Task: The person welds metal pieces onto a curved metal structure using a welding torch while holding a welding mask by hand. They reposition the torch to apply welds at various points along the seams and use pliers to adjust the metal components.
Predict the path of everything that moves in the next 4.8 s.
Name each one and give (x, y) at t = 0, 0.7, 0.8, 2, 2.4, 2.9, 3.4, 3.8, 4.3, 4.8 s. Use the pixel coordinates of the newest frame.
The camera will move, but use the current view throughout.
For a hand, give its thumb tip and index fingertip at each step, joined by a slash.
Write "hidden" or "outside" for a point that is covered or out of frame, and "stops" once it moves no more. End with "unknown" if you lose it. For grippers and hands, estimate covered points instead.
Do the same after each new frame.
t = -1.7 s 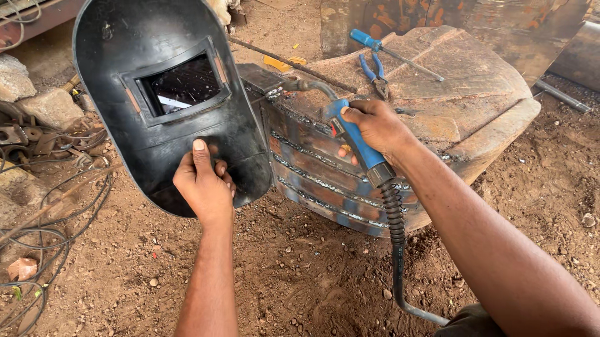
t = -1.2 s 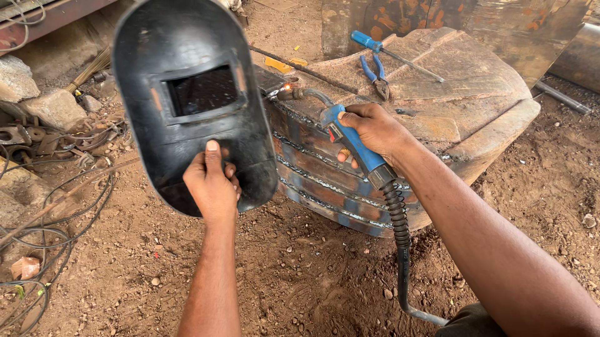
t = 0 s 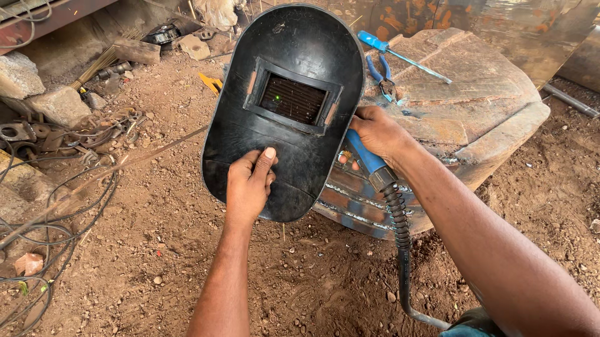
black welding mask: (283, 114) (282, 113) (282, 113) (281, 113) (282, 114) (283, 113) (286, 112) (286, 112) (232, 101) (204, 101)
left hand: (272, 148)/(278, 167) (271, 149)/(276, 166) (270, 149)/(276, 166) (271, 149)/(277, 167) (272, 148)/(277, 166) (272, 148)/(277, 166) (275, 148)/(279, 167) (274, 148)/(279, 166) (241, 141)/(254, 154) (214, 137)/(233, 154)
right hand: (337, 118)/(331, 125) (341, 116)/(334, 122) (340, 117)/(333, 122) (341, 116)/(334, 124) (342, 116)/(335, 123) (341, 115)/(335, 124) (343, 113)/(336, 123) (343, 115)/(336, 122) (346, 111)/(340, 114) (346, 110)/(342, 114)

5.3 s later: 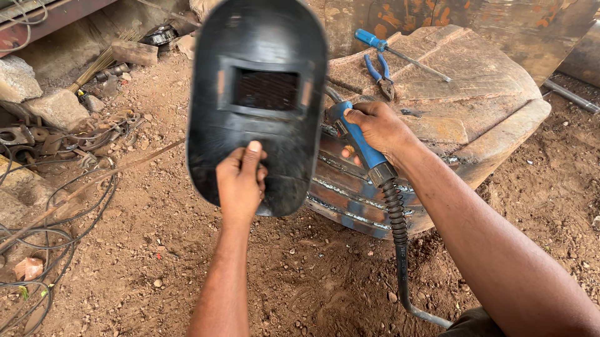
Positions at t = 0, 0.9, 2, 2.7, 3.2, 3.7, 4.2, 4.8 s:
black welding mask: (258, 106) (294, 114) (290, 114) (208, 100) (281, 108) (289, 111) (290, 110) (221, 103)
blue-handled welding torch: (358, 137) (365, 148) (363, 145) (360, 133) (359, 138) (364, 142) (364, 145) (361, 130)
left hand: (253, 144)/(262, 160) (281, 151)/(285, 168) (277, 150)/(283, 168) (222, 140)/(239, 155) (268, 148)/(276, 161) (278, 149)/(283, 165) (279, 150)/(284, 164) (234, 146)/(248, 158)

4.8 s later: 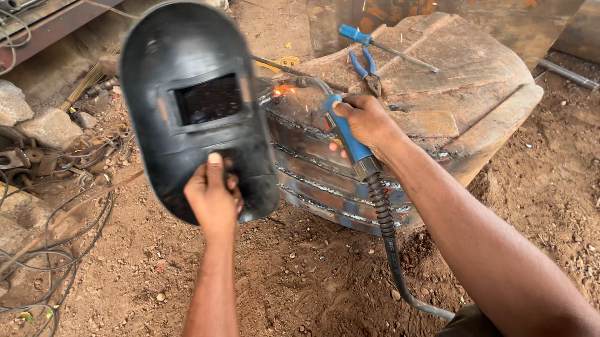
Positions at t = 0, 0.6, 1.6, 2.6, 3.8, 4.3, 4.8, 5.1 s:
black welding mask: (200, 114) (217, 120) (272, 127) (215, 130) (160, 132) (167, 132) (181, 127) (202, 127)
blue-handled welding torch: (346, 129) (343, 131) (349, 139) (344, 130) (346, 130) (345, 131) (340, 136) (337, 137)
left hand: (217, 156)/(233, 167) (222, 156)/(238, 170) (264, 158)/(273, 176) (225, 159)/(239, 173) (178, 160)/(202, 174) (182, 159)/(205, 173) (193, 157)/(213, 173) (208, 157)/(225, 175)
right hand: (334, 105)/(329, 113) (331, 105)/(326, 114) (332, 107)/(325, 115) (334, 104)/(329, 110) (331, 106)/(325, 110) (331, 109)/(324, 113) (322, 115)/(316, 119) (319, 117)/(312, 119)

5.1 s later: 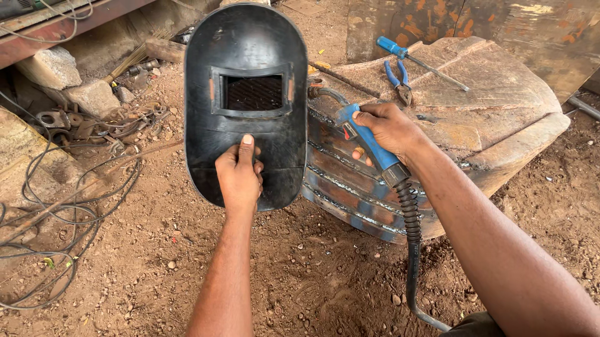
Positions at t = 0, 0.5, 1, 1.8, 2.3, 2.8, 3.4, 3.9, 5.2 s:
black welding mask: (246, 108) (286, 117) (286, 118) (286, 118) (281, 116) (177, 138) (189, 173) (133, 305) (315, 202)
blue-handled welding torch: (367, 138) (370, 144) (370, 143) (370, 143) (368, 142) (376, 129) (371, 218) (371, 223) (401, 182)
left hand: (246, 136)/(258, 156) (276, 143)/(277, 164) (276, 143)/(278, 165) (276, 144)/(278, 166) (273, 144)/(276, 165) (183, 149)/(208, 161) (190, 196)/(204, 213) (153, 306)/(153, 323) (301, 236)/(299, 239)
right hand: (354, 115)/(346, 118) (354, 119)/(348, 122) (354, 119)/(348, 121) (353, 119)/(348, 122) (353, 119)/(346, 122) (356, 114)/(358, 106) (354, 219)/(348, 200) (359, 223)/(356, 198) (383, 181)/(399, 170)

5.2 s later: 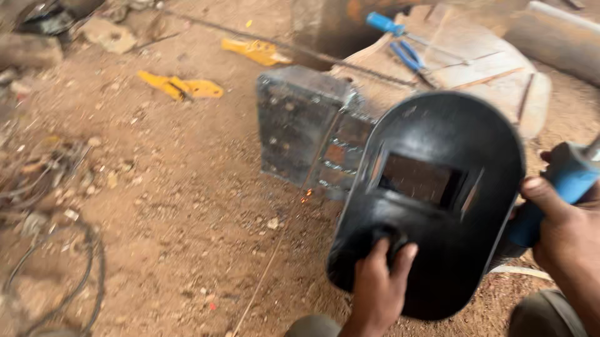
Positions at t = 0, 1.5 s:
black welding mask: (427, 204) (587, 295)
blue-handled welding torch: (555, 192) outside
left hand: (412, 247)/(399, 243) outside/(477, 332)
right hand: (528, 187)/(551, 172) outside

